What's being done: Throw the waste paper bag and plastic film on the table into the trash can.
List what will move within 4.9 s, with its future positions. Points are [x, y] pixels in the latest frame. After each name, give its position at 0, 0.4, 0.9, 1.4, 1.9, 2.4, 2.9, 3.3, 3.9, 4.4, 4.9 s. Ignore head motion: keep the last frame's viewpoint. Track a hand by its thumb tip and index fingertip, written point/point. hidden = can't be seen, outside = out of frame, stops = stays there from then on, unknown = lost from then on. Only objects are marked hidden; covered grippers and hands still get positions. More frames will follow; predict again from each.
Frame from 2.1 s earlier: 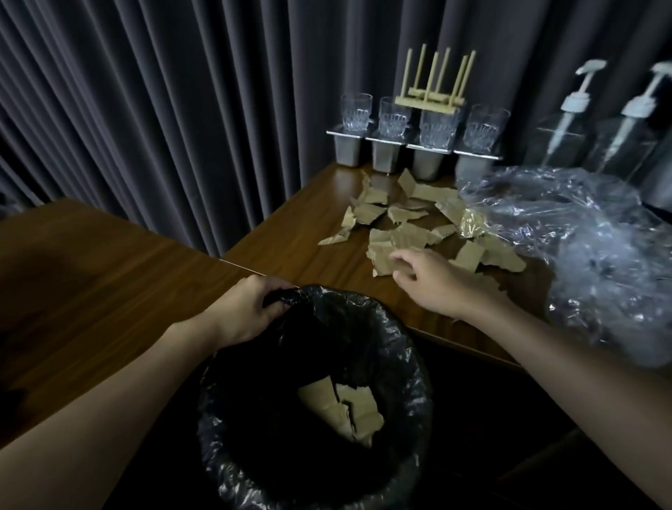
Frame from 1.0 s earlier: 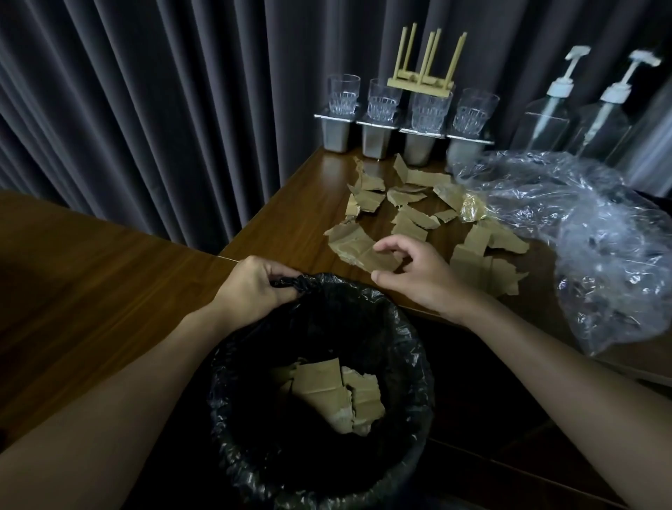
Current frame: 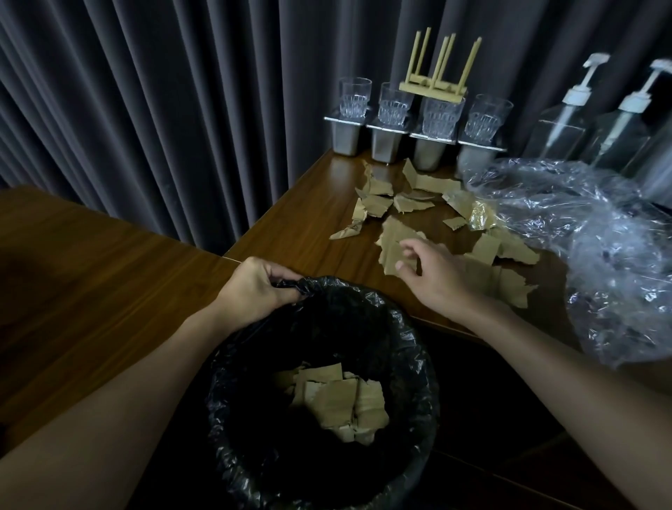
trash can with black liner: [323, 397] [324, 398] [323, 395] [324, 396] [324, 395] [324, 395] [324, 398] [329, 396] [387, 411] [393, 407] [382, 412]
rectangular brown paper scrap: [397, 248] [393, 268] [403, 271] [334, 370] [333, 403] [333, 403] [333, 403] hidden hidden hidden hidden
jagged brown paper scrap: [412, 238] [384, 245] [381, 245] [381, 245] [377, 257] [380, 266] [362, 278] [391, 420] stops
left hand: [300, 295]/[309, 285] [300, 294]/[309, 283] [299, 294]/[308, 283] [298, 294]/[309, 284] [299, 294]/[309, 283] [299, 294]/[309, 283] [297, 294]/[306, 283] [300, 291]/[309, 278] [379, 312]/[387, 293] [386, 299]/[393, 296] [378, 300]/[385, 295]
right hand: [396, 259]/[399, 240] [386, 278]/[398, 262] [401, 273]/[413, 240] [367, 280]/[362, 269] [385, 272]/[383, 249] [375, 272]/[383, 256] [363, 267]/[355, 262] [380, 299]/[376, 281] [445, 317]/[436, 303] [504, 285]/[521, 274] [522, 279]/[535, 260]

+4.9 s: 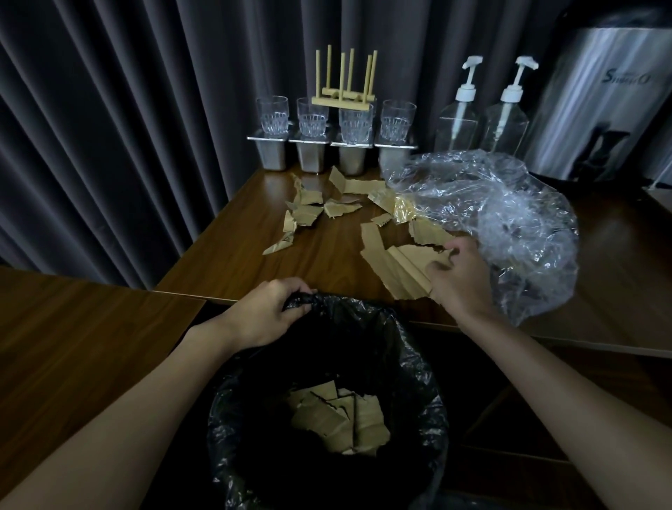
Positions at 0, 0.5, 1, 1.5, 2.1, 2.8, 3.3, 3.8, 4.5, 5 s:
trash can with black liner: [328, 410] [323, 411] [325, 405] [327, 403] [325, 405] [285, 406] [264, 404] stops
large brown paper piece: [404, 267] [350, 387] [262, 392] stops
creased brown paper scrap: [430, 231] [430, 231] [430, 231] [428, 235] [396, 260] [312, 300] [211, 371] stops
long taped brown paper strip: [299, 215] [299, 215] [299, 215] [299, 215] [299, 215] [299, 215] [299, 215] [300, 218] [258, 232] [272, 244]
left hand: [310, 305]/[317, 299] [307, 302]/[314, 301] [307, 303]/[313, 300] [306, 303]/[314, 300] [307, 303]/[313, 301] [261, 301]/[270, 296] [235, 301]/[242, 296] stops
right hand: [434, 261]/[442, 243] [386, 293]/[380, 281] [399, 270]/[408, 238] [400, 258]/[409, 237] [391, 275]/[398, 259] [331, 281]/[323, 270] [304, 267]/[296, 253] [288, 257]/[275, 240] [304, 263]/[306, 265] [314, 234]/[318, 215]

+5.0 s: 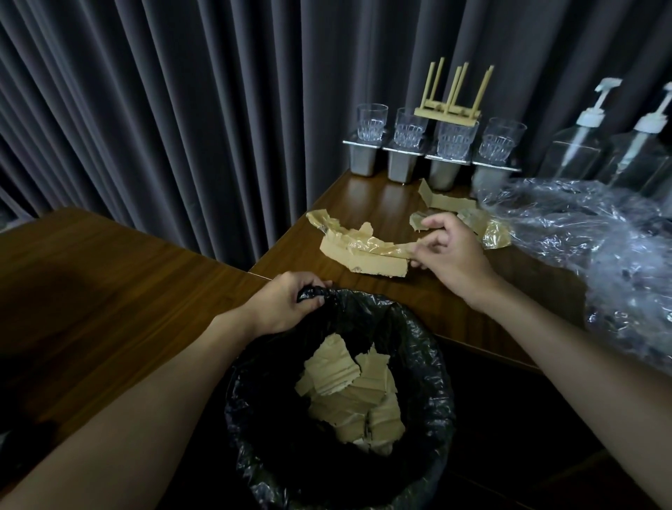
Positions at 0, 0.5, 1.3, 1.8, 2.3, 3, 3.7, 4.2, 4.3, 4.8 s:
trash can with black liner: [339, 405] [337, 403] [331, 401] [328, 401] [331, 402] [330, 397] [332, 383] [332, 382] [334, 383] [337, 387]
long taped brown paper strip: [361, 248] [398, 252] [354, 290] [374, 348] [337, 356] [342, 369] [347, 383] stops
small brown paper scrap: [468, 241] [468, 241] [468, 241] [468, 241] [468, 241] [468, 241] [468, 241] [468, 241] [460, 240] [436, 269]
left hand: [321, 297]/[329, 294] [323, 298]/[329, 296] [323, 300]/[326, 300] [323, 300]/[329, 298] [319, 298]/[328, 296] [321, 294]/[327, 293] [325, 281]/[326, 283] stops
right hand: [410, 246]/[417, 228] [475, 211]/[460, 213] [386, 319]/[385, 291] [378, 317]/[376, 288] [358, 311]/[356, 253] [349, 308]/[345, 287] [362, 293]/[351, 276] [444, 261]/[456, 238] [441, 259]/[451, 240] [429, 272]/[431, 270]

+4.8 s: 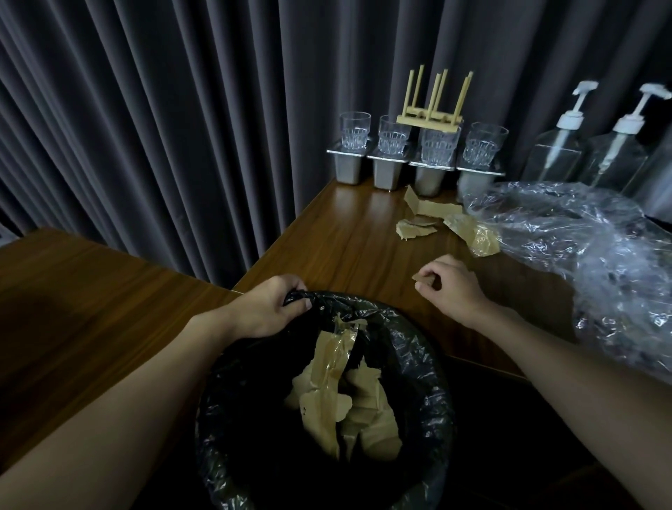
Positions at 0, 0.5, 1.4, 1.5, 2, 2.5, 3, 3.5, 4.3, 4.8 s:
trash can with black liner: [326, 408] [338, 414] [370, 420] [367, 420] [360, 420] [367, 424] [374, 429] [375, 434] [376, 416] [376, 416]
small brown paper scrap: [424, 278] [405, 276] [405, 355] stops
curled brown paper scrap: [414, 229] [414, 229] [414, 229] [414, 229] [408, 244] [415, 264] [427, 270] [396, 378] hidden hidden
left hand: [311, 300]/[309, 302] [321, 303]/[322, 305] [348, 309]/[346, 311] [347, 309]/[345, 310] [346, 310]/[346, 309] [346, 311]/[343, 310] [345, 316]/[343, 314] [346, 315]/[345, 315] [359, 315]/[358, 314] [357, 318]/[356, 316]
right hand: [417, 282]/[419, 279] [412, 267]/[406, 269] [404, 283]/[399, 259] [408, 274]/[406, 245] [407, 246]/[406, 233] [412, 264]/[413, 255] [430, 269]/[427, 266] [395, 385]/[385, 358] [454, 263]/[461, 242] [454, 255]/[458, 239]

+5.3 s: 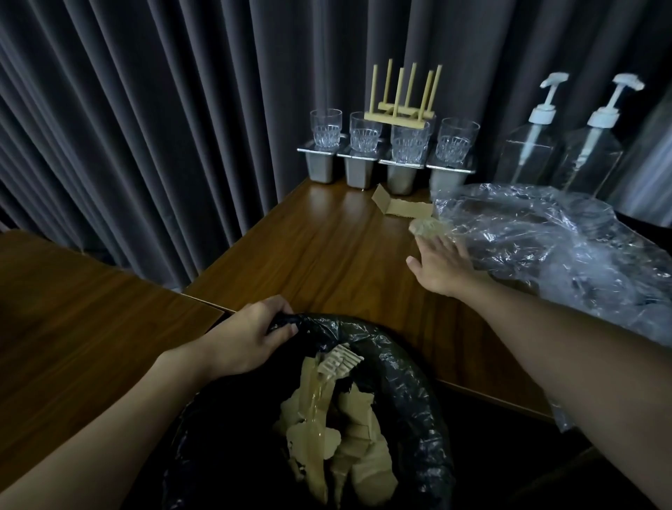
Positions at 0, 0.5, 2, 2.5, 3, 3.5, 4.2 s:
trash can with black liner: [309, 425] [309, 427] [307, 432] [307, 432] [305, 436] [307, 444] [307, 441]
clear plastic film: [567, 254] [567, 254] [567, 254] [567, 254] [567, 254] [511, 323] [520, 313]
crumpled taped brown paper piece: [432, 230] [395, 251] [420, 265] [405, 275] [388, 286] [342, 401] [354, 505]
left hand: [298, 325]/[296, 324] [296, 327]/[297, 326] [297, 325]/[296, 325] [298, 325]/[296, 325] [297, 322]/[295, 322] [297, 323]/[295, 322] [300, 327]/[313, 266]
right hand: [409, 256]/[419, 235] [390, 264]/[390, 255] [385, 292]/[395, 291] [399, 298]/[399, 286] [385, 260]/[387, 262] [357, 290]/[352, 291] [406, 288]/[397, 271]

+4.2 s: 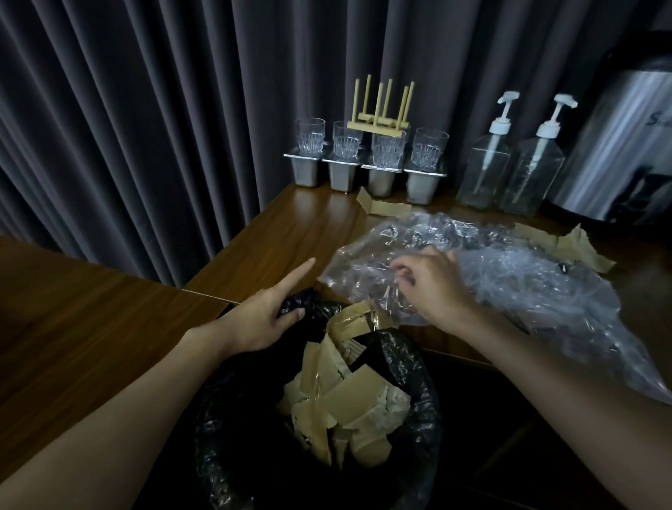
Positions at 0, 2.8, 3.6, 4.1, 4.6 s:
trash can with black liner: [318, 410] [318, 421] [320, 426] [325, 430] [326, 432]
clear plastic film: [494, 284] [401, 373] [354, 395] [320, 420] [324, 414]
left hand: [305, 312]/[316, 255] [301, 313]/[302, 255] [300, 318]/[304, 256] [297, 319]/[301, 261] [297, 321]/[299, 262]
right hand: [397, 273]/[388, 259] [268, 413]/[275, 340] [384, 366]/[415, 260] [275, 426]/[300, 337] [339, 390]/[372, 322]

